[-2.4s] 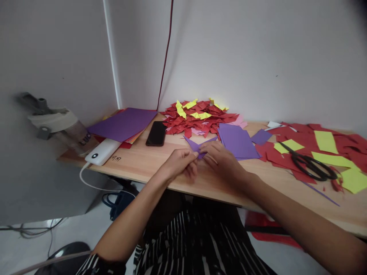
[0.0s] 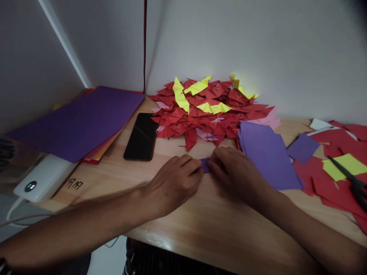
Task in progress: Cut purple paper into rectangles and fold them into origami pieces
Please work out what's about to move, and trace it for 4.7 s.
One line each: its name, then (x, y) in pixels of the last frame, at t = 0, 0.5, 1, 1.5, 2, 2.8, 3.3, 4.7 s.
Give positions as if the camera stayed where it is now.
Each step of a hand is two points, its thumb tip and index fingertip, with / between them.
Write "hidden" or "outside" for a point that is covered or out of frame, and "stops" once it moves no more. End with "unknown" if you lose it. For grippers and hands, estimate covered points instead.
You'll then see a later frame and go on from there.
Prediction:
folded purple origami paper: (204, 165) (203, 165) (202, 166) (211, 182) (219, 234) (224, 232) (228, 235) (222, 229)
left hand: (200, 176)/(201, 176) (197, 178)/(201, 176) (200, 180)/(203, 176) (200, 205)/(209, 194) (193, 262)/(210, 247) (200, 262)/(224, 252) (206, 272)/(223, 251) (199, 261)/(220, 241)
right hand: (211, 161)/(215, 167) (213, 159)/(211, 165) (215, 182)/(205, 165) (211, 216)/(208, 189) outside/(220, 238) outside/(229, 241) outside/(240, 248) (220, 265)/(219, 224)

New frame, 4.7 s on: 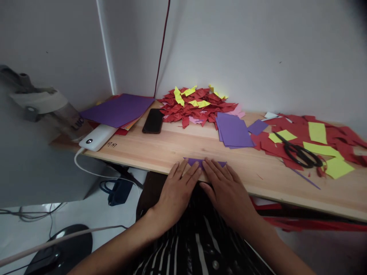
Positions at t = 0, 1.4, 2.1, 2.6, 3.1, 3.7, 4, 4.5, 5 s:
folded purple origami paper: (203, 163) (203, 159) (203, 153) (202, 152) (200, 153) (199, 154) (199, 153) (198, 153) (196, 151)
left hand: (190, 183)/(202, 170) (202, 181)/(203, 160) (201, 180)/(192, 154) (201, 179)/(192, 154) (197, 155)/(199, 140) (199, 161)/(199, 164) (198, 160)/(197, 164) (191, 159)/(196, 162) (190, 156)/(196, 154)
right hand: (202, 182)/(202, 164) (201, 181)/(201, 160) (213, 167)/(215, 150) (211, 167)/(210, 153) (206, 154)/(205, 145) (206, 161)/(204, 164) (203, 160)/(203, 164) (202, 163)/(200, 162) (201, 160)/(198, 155)

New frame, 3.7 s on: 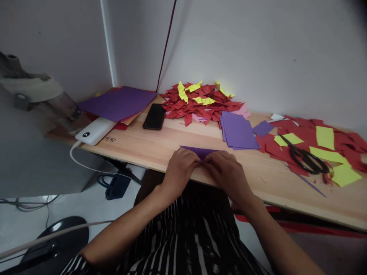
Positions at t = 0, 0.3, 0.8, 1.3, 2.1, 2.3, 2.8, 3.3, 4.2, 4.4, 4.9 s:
left hand: (200, 162)/(201, 165) (199, 160)/(198, 165) (192, 158)/(197, 162) (191, 155)/(198, 153) (202, 164)/(201, 165) (202, 163)/(200, 166) (199, 166)/(201, 168) (198, 170)/(202, 167) (200, 176)/(202, 167) stops
right hand: (208, 161)/(206, 164) (205, 161)/(205, 165) (204, 163)/(202, 163) (203, 160)/(199, 154) (207, 165)/(206, 166) (206, 163)/(207, 166) (206, 161)/(208, 167) (206, 160)/(208, 166) (213, 170)/(205, 162) (214, 175)/(205, 165) (210, 181)/(204, 166)

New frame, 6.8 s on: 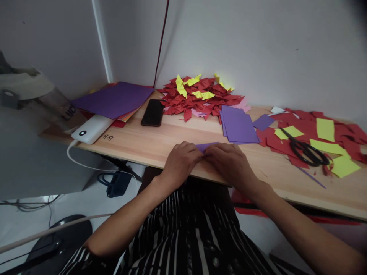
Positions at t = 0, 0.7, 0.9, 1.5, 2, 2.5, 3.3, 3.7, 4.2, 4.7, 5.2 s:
folded purple origami paper: (202, 148) (198, 147) (196, 146) (194, 145) (194, 145) (195, 146) (196, 146) (197, 147) (196, 147) (196, 146) (199, 149)
left hand: (202, 158)/(203, 157) (193, 151)/(195, 152) (191, 150)/(194, 151) (188, 149)/(193, 146) (189, 152)/(194, 146) (189, 156)/(195, 148) (190, 154)/(195, 149) (190, 155)/(195, 149) (188, 156)/(197, 147) (191, 158)/(195, 149) (189, 160)/(197, 150)
right hand: (208, 155)/(207, 156) (202, 143)/(204, 147) (201, 141)/(203, 146) (199, 139)/(203, 145) (199, 140)/(202, 145) (200, 140)/(201, 143) (201, 140)/(201, 144) (200, 140)/(201, 146) (202, 141)/(200, 145) (194, 167)/(191, 143) (200, 170)/(202, 149)

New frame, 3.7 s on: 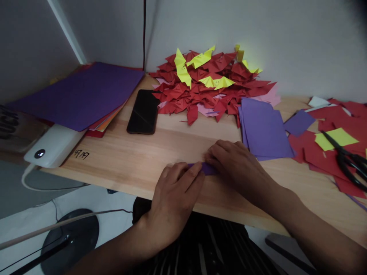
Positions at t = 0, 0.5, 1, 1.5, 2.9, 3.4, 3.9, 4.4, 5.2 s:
folded purple origami paper: (205, 168) (204, 167) (204, 168) (209, 172) (209, 185) (212, 208) (247, 148) (242, 140) (237, 150)
left hand: (196, 182)/(204, 173) (193, 182)/(206, 169) (197, 185)/(204, 172) (195, 187)/(206, 173) (195, 211)/(202, 192) (205, 222)/(210, 222) (229, 124)/(227, 125) (235, 153)/(230, 144) (229, 150)/(221, 157)
right hand: (210, 156)/(211, 164) (213, 156)/(209, 160) (203, 199)/(199, 167) (210, 203)/(214, 172) (214, 211)/(212, 185) (219, 214)/(213, 199) (257, 153)/(242, 146) (240, 152)/(235, 146) (240, 151)/(235, 150)

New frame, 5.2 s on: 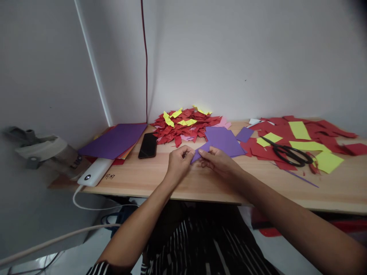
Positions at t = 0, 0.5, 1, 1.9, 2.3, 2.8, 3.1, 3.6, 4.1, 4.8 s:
folded purple origami paper: (200, 152) (200, 152) (199, 155) (200, 155) (201, 159) (201, 156) (202, 155) (203, 152) (203, 157) (202, 155)
left hand: (196, 153)/(194, 158) (199, 152)/(197, 158) (201, 153)/(197, 159) (200, 155)/(196, 160) (202, 159)/(199, 164) (206, 163)/(198, 169) (204, 160)/(197, 167) (200, 156)/(192, 164) (204, 159)/(199, 165) (201, 156)/(195, 164)

